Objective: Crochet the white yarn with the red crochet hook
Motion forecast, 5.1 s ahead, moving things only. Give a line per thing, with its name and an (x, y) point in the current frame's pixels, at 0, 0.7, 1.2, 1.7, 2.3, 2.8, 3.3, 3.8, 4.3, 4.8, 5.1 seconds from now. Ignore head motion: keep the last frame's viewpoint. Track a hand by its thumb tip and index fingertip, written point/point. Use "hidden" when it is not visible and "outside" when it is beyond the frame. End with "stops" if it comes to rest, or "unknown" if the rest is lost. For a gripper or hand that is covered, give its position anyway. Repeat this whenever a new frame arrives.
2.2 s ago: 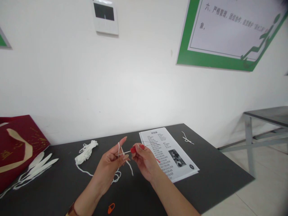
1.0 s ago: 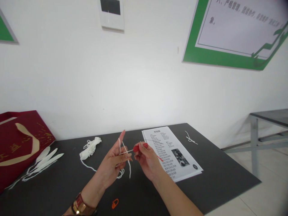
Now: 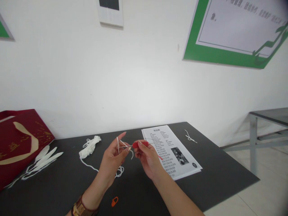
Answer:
red crochet hook: (137, 145) (137, 147) (134, 148) (140, 146) (136, 149) (136, 148) (134, 149) (136, 149) (144, 144) (144, 147) (144, 147)
white yarn: (126, 148) (125, 149) (121, 153) (119, 155) (124, 155) (124, 153) (123, 153) (126, 152) (128, 151) (123, 155) (124, 156)
left hand: (131, 146)/(125, 133) (129, 148)/(121, 133) (124, 154)/(128, 136) (121, 157)/(127, 135) (126, 158)/(130, 136) (129, 157)/(122, 129) (128, 156)/(118, 128) (132, 151)/(123, 131) (122, 147)/(120, 157) (110, 141)/(113, 140) (114, 141)/(117, 143)
right hand: (140, 142)/(137, 143) (136, 147)/(133, 146) (135, 148)/(134, 148) (143, 142)/(141, 146) (139, 143)/(138, 148) (139, 143)/(138, 148) (137, 145)/(136, 148) (130, 153)/(132, 148) (139, 146)/(140, 144) (141, 147)/(141, 146) (139, 150)/(140, 147)

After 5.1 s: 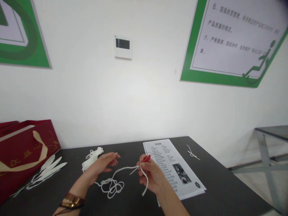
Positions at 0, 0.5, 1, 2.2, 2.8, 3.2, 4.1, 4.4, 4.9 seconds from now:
red crochet hook: (145, 160) (147, 158) (150, 156) (142, 156) (141, 157) (142, 156) (141, 160) (144, 159) (145, 156)
white yarn: (126, 168) (131, 160) (134, 158) (131, 157) (129, 158) stops
left hand: (118, 152)/(120, 155) (116, 148)/(122, 145) (130, 152)/(127, 170) (137, 157)/(131, 142) (135, 157)/(131, 149) (135, 157)/(130, 145) (132, 163)/(132, 143) (134, 157)/(128, 139) (134, 155)/(123, 138)
right hand: (140, 163)/(141, 160) (141, 162)/(143, 159) (147, 158)/(148, 156) (144, 153)/(141, 154) (142, 154)/(142, 155) (144, 153)/(143, 154) (142, 158)/(140, 158) (143, 158)/(141, 156) (147, 154)/(145, 154)

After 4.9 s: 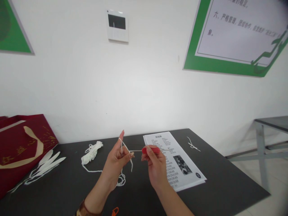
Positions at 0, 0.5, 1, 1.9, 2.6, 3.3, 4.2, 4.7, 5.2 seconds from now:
red crochet hook: (146, 151) (145, 161) (143, 163) (146, 152) (143, 152) (142, 152) (144, 155) (140, 157) (145, 152)
white yarn: (129, 152) (128, 152) (129, 153) (125, 155) (125, 157) (130, 155) (130, 154) (125, 157) (123, 156)
left hand: (134, 150)/(122, 132) (131, 151)/(123, 133) (132, 153)/(125, 135) (126, 159)/(129, 136) (128, 158)/(130, 136) (134, 159)/(131, 135) (134, 154)/(126, 134) (127, 160)/(132, 139) (122, 160)/(130, 138)
right hand: (148, 148)/(146, 148) (140, 160)/(137, 157) (138, 160)/(133, 155) (149, 149)/(148, 151) (146, 148)/(146, 152) (145, 149)/(144, 152) (141, 154)/(138, 152) (139, 158)/(137, 155) (148, 149)/(146, 152)

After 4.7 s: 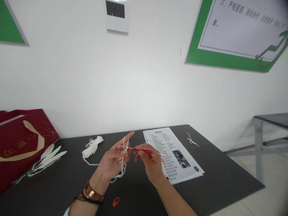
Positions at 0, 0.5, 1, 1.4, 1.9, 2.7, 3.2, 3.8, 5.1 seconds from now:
red crochet hook: (140, 151) (145, 146) (145, 147) (140, 148) (143, 145) (143, 146) stops
white yarn: (126, 151) (124, 150) (124, 151) (130, 150) (130, 149) (130, 148) (132, 150) (131, 150) (122, 150)
left hand: (127, 153)/(132, 133) (123, 154)/(130, 133) (124, 151)/(130, 132) (133, 154)/(129, 129) (134, 152)/(131, 130) (134, 150)/(127, 127) (135, 152)/(129, 128) (134, 152)/(128, 127) (121, 154)/(130, 131)
right hand: (139, 151)/(137, 149) (148, 143)/(146, 146) (148, 142)/(146, 145) (143, 144)/(141, 148) (146, 141)/(144, 142) (145, 143)/(142, 145) (144, 142)/(144, 145) (146, 140)/(144, 142) (147, 145)/(145, 146)

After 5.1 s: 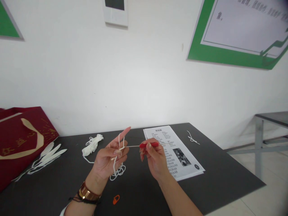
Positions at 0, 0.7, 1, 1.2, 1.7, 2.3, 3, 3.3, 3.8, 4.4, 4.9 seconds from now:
red crochet hook: (144, 146) (140, 147) (142, 143) (142, 144) (144, 143) (144, 153) (144, 145) (144, 145) (142, 142) (142, 143) (143, 154)
white yarn: (122, 149) (123, 150) (129, 147) (130, 148) (130, 147) (126, 148) (122, 147) (122, 148) (130, 147) stops
left hand: (121, 153)/(130, 130) (128, 150)/(129, 128) (134, 152)/(132, 129) (134, 152)/(129, 126) (133, 148)/(129, 126) (127, 152)/(132, 132) (120, 151)/(129, 130) (121, 150)/(129, 131) (134, 151)/(132, 128) (134, 153)/(131, 128) (135, 148)/(129, 129)
right hand: (147, 143)/(145, 145) (144, 143)/(141, 147) (146, 139)/(142, 142) (145, 140)/(142, 143) (147, 139)/(143, 142) (139, 152)/(135, 147) (148, 142)/(145, 144) (148, 140)/(146, 144) (145, 140)/(141, 140) (145, 139)/(142, 142) (139, 151)/(134, 145)

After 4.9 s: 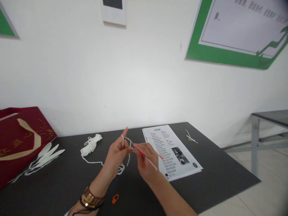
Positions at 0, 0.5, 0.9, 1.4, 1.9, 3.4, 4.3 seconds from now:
red crochet hook: (142, 154) (141, 145) (144, 143) stops
white yarn: (130, 146) (124, 146) (121, 146) (121, 147) (128, 146) (122, 145) (124, 147)
left hand: (134, 148)/(128, 128) (125, 150)/(129, 130) (120, 150)/(128, 130) (117, 151)/(128, 132) (131, 151)/(131, 130) (122, 150)/(129, 130) (125, 149)/(130, 133)
right hand: (138, 151)/(133, 145) (141, 144)/(138, 143) (147, 140)/(144, 142) (148, 140)/(145, 143) (144, 138)/(141, 139) (144, 142)/(141, 142) (147, 138)/(144, 140)

